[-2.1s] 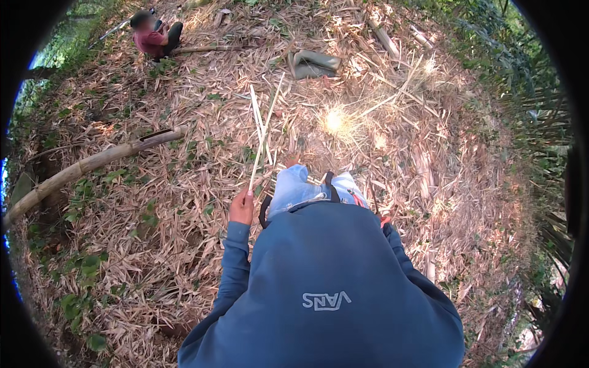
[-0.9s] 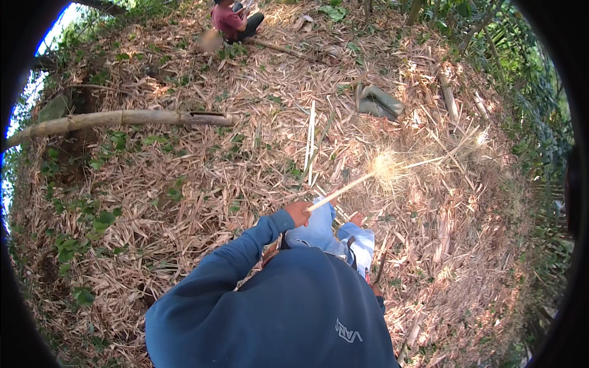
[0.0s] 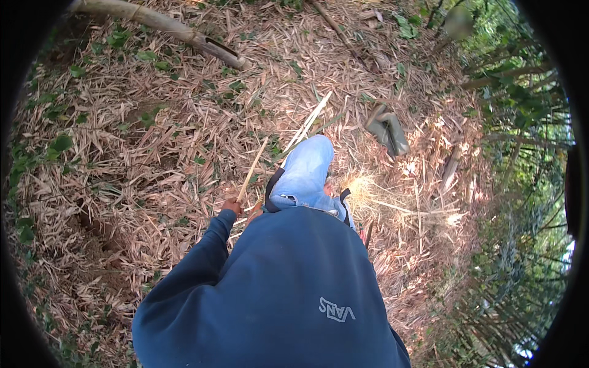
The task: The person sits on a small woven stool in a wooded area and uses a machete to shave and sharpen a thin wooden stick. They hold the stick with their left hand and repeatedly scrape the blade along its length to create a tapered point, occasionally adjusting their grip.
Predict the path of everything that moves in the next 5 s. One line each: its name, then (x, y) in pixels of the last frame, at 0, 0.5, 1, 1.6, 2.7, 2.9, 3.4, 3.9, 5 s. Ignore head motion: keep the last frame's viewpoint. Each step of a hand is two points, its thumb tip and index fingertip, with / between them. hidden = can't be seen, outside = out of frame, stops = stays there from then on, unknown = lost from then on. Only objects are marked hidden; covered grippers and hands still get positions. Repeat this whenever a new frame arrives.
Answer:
thin bamboo strip: (252, 171) (253, 117) (229, 73) (289, 62) (318, 42) (322, 38) (323, 16) (313, 19) (325, 73)
machete with wooden handle: (368, 237) (374, 131) (364, 40) outside (308, 10) (306, 6) (310, 10) outside (327, 69)
left hand: (238, 201)/(240, 201) (254, 139)/(254, 142) (244, 91)/(246, 91) (308, 61)/(310, 64) (341, 11)/(341, 16) (339, 6)/(341, 10) outside/(342, 2) (337, 6)/(336, 11) (346, 39)/(343, 44)
right hand: (364, 246)/(355, 248) (375, 163)/(374, 170) (372, 47)/(377, 51) outside (309, 6)/(312, 10) (306, 3)/(307, 7) (314, 5)/(318, 8) outside (302, 48)/(298, 51)

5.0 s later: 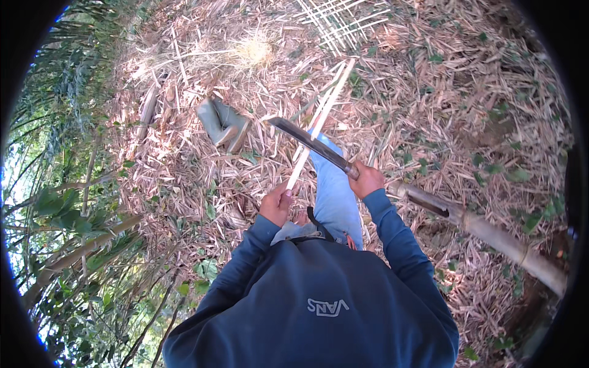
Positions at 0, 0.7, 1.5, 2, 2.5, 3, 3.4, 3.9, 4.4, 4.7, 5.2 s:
thin bamboo strip: (319, 126) (319, 13) outside outside outside (263, 34) (244, 35) (247, 29) (255, 36) (259, 31) (257, 38)
machete with wooden handle: (313, 144) (327, 17) outside outside outside (253, 20) (236, 23) (225, 15) (256, 37) (263, 39) (267, 45)
left hand: (289, 193)/(292, 185) (286, 45)/(291, 47) outside outside outside (272, 32)/(266, 43) (240, 39)/(238, 42) (240, 33)/(240, 37) (255, 40)/(252, 44) (261, 33)/(259, 37) (260, 41)/(258, 46)
right hand: (350, 176)/(355, 171) (365, 31)/(366, 27) outside outside outside (267, 6)/(267, 7) (250, 12)/(250, 14) (249, 4)/(245, 6) (271, 24)/(267, 25) (278, 29)/(277, 30) (279, 31)/(277, 33)

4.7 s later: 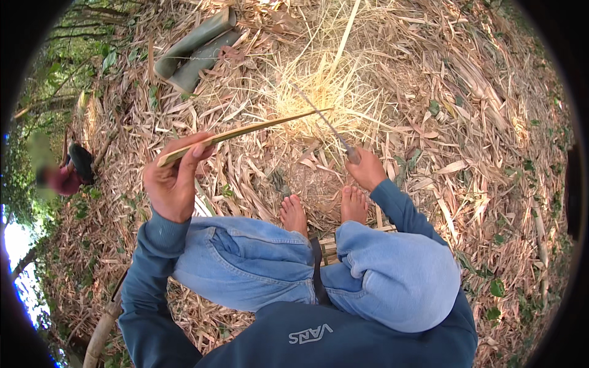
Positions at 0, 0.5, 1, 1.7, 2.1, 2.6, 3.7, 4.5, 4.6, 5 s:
thin bamboo strip: (244, 130) (245, 121) (254, 130) (230, 126) (241, 125) (246, 120) (246, 131) (246, 128) (251, 126) (250, 124)
machete with wooden handle: (329, 125) (324, 129) (337, 127) (340, 128) (289, 143) (343, 143) (324, 125) (288, 145) (296, 142) (334, 129)
left hand: (194, 146)/(202, 134) (177, 139)/(183, 130) (188, 150)/(196, 140) (183, 139)/(186, 131) (176, 147)/(181, 138) (174, 141)/(178, 131) (185, 158)/(190, 146) (176, 155)/(180, 146) (181, 152)/(185, 143) (183, 147)/(187, 138)
right hand: (345, 165)/(349, 161) (352, 163)/(355, 157) (352, 168)/(354, 160) (354, 167)/(358, 162) (334, 177)/(338, 169) (351, 165)/(354, 160) (343, 167)/(347, 162) (326, 178)/(335, 171) (329, 173)/(337, 167) (346, 163)/(351, 160)

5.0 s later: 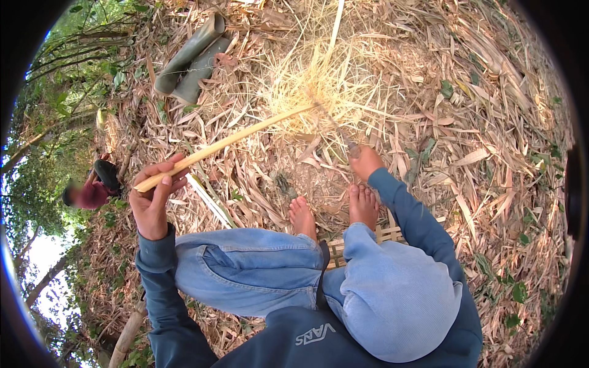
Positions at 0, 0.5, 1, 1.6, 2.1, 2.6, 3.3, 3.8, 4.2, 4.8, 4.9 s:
thin bamboo strip: (226, 142) (226, 145) (225, 140) (225, 141) (220, 143) (224, 135) (224, 133) (220, 142) (223, 138) (194, 171) (202, 167)
machete with wooden handle: (335, 125) (292, 145) (336, 132) (305, 142) (325, 132) (336, 137) (300, 124) (302, 132) (335, 120) (340, 136) (342, 138)
left hand: (165, 176)/(170, 165) (163, 181)/(167, 170) (164, 173)/(168, 162) (158, 172)/(163, 162) (154, 171)/(159, 162) (149, 166)/(156, 158) (150, 167)/(156, 159) (151, 173)/(158, 167) (145, 173)/(152, 165) (92, 196)/(105, 182) (93, 183)/(106, 169)
right hand: (351, 160)/(357, 157) (329, 180)/(337, 171) (352, 163)/(357, 157) (341, 169)/(346, 162) (351, 165)/(355, 161) (351, 163)/(354, 157) (331, 164)/(334, 156) (341, 165)/(343, 156) (356, 157)/(362, 151) (347, 163)/(351, 141) (336, 168)/(336, 148)

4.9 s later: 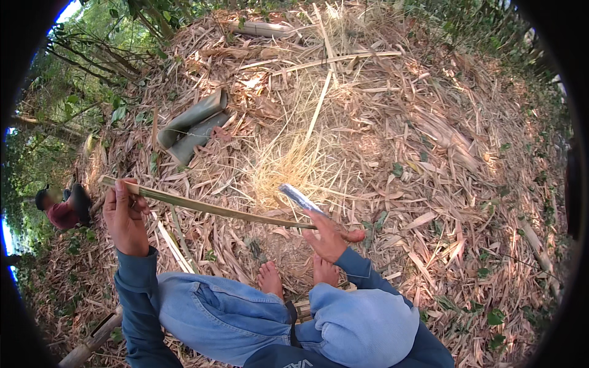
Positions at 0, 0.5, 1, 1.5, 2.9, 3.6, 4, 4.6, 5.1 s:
thin bamboo strip: (210, 209) (296, 203) (271, 201) (225, 185) (221, 183) stops
machete with wooden handle: (313, 209) (323, 219) (339, 228) (311, 209) (265, 194) (290, 198) (276, 204) (287, 197) (300, 203)
left hand: (115, 185)/(129, 180) (250, 203)/(256, 178) (254, 208)/(266, 200) (190, 171)/(189, 158) (176, 192)/(175, 183) (170, 190)/(168, 184) (161, 196)/(163, 188) (164, 194)/(166, 187) (159, 189)/(158, 183)
right hand: (308, 232)/(308, 217) (308, 232)/(312, 243) (282, 188)/(275, 210) (332, 236)/(337, 223) (287, 230)/(291, 225) (310, 226)/(314, 219) (296, 236)/(300, 229) (304, 230)/(307, 224) (311, 227)/(316, 225)

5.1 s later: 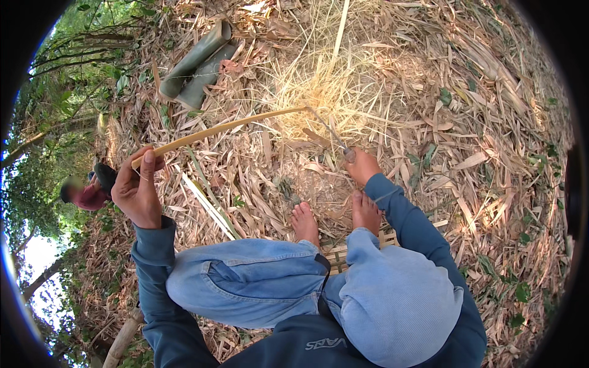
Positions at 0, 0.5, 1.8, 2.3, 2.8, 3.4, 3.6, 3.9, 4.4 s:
machete with wooden handle: (331, 132) (289, 133) (319, 126) (279, 137) (309, 135) (290, 136) (315, 126) (324, 130) (297, 134)
left hand: (147, 155)/(147, 147) (147, 154)/(151, 159) (154, 160)/(149, 147) (156, 162)/(152, 151) (153, 150)/(149, 139) (146, 146)/(144, 139) (145, 141)/(145, 135) (145, 142)/(144, 137) (142, 141)/(144, 141)
right hand: (346, 160)/(352, 156) (316, 172)/(321, 163) (331, 157)/(338, 154) (318, 175)/(320, 166) (331, 165)/(336, 161) (317, 175)/(322, 169) (328, 162)/(332, 159) (341, 161)/(343, 156) (323, 168)/(329, 164)

